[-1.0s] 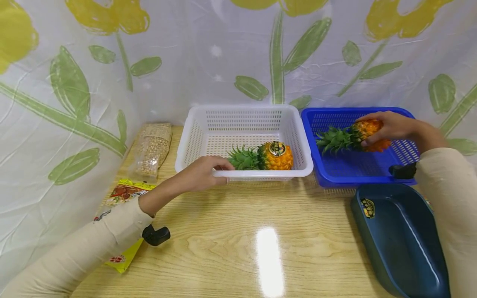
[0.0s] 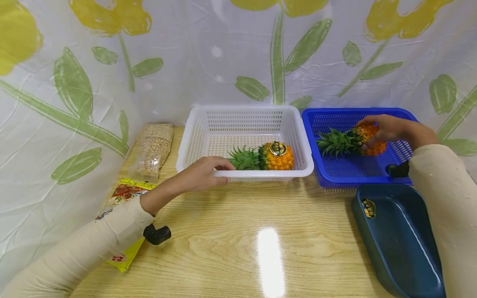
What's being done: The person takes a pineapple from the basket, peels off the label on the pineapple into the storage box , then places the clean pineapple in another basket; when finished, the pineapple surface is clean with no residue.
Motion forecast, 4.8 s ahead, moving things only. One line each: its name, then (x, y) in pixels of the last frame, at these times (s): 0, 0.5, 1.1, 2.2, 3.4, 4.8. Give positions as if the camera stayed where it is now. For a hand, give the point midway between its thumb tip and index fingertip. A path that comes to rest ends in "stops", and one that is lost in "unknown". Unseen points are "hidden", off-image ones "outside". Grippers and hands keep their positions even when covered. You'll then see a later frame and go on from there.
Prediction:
left hand: (228, 177) (227, 177) (228, 177) (228, 177) (192, 151) (192, 156)
right hand: (350, 138) (352, 137) (353, 130) (343, 120) (295, 138) (260, 147)

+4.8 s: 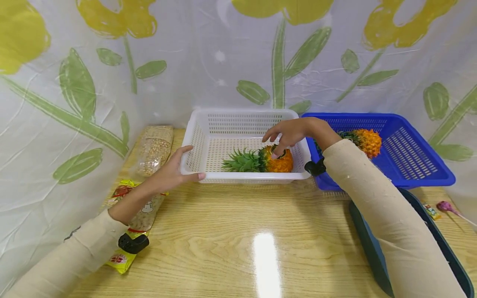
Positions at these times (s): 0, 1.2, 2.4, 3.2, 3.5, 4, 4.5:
large pineapple: (266, 160) (266, 160) (266, 158) (270, 149) (274, 147) (276, 150) (282, 157)
round black and gold label: (277, 151) (281, 153) (282, 150) hidden hidden (289, 137) (297, 145)
right hand: (261, 149) (255, 159) (256, 157) (260, 147) (263, 145) (266, 148) (273, 155)

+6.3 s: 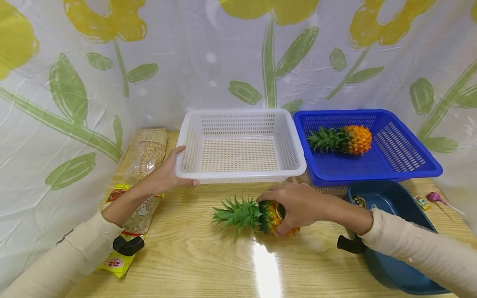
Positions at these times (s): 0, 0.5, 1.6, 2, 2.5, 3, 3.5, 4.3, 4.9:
round black and gold label: (281, 211) (276, 209) (278, 203) stops
right hand: (261, 215) (256, 212) (259, 204) (262, 203) (268, 200) stops

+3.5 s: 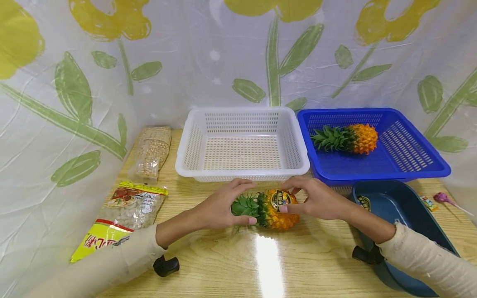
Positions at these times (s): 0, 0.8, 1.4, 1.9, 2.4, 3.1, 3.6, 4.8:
round black and gold label: (281, 200) (280, 200) (279, 199) (279, 199) (278, 198) (289, 194) (303, 195) (338, 202)
left hand: (252, 201) (255, 207) (255, 207) (255, 206) (254, 206) (254, 206) (246, 206) (234, 209)
right hand: (273, 198) (272, 199) (273, 199) (273, 196) (277, 197) (288, 195) (301, 197) (333, 198)

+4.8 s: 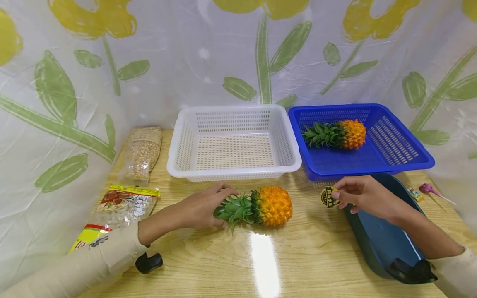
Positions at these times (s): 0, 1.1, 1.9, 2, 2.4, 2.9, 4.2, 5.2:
round black and gold label: (329, 197) (372, 216) (369, 223) stops
right hand: (325, 193) (365, 209) (364, 213) (366, 211) (362, 195) (323, 193) (255, 203) (253, 208)

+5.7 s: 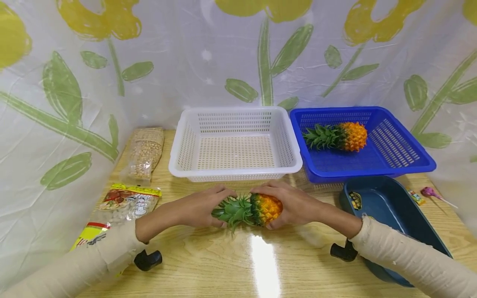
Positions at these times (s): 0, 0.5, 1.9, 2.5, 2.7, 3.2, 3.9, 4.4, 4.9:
large pineapple: (261, 209) (265, 208) (328, 169) (344, 151) (350, 148) (360, 140) (372, 136) (367, 141) (363, 142)
left hand: (227, 209) (225, 205) (215, 177) stops
right hand: (253, 207) (258, 206) (318, 168) (337, 152) (341, 148) (352, 137) (364, 130) (359, 136) (354, 137)

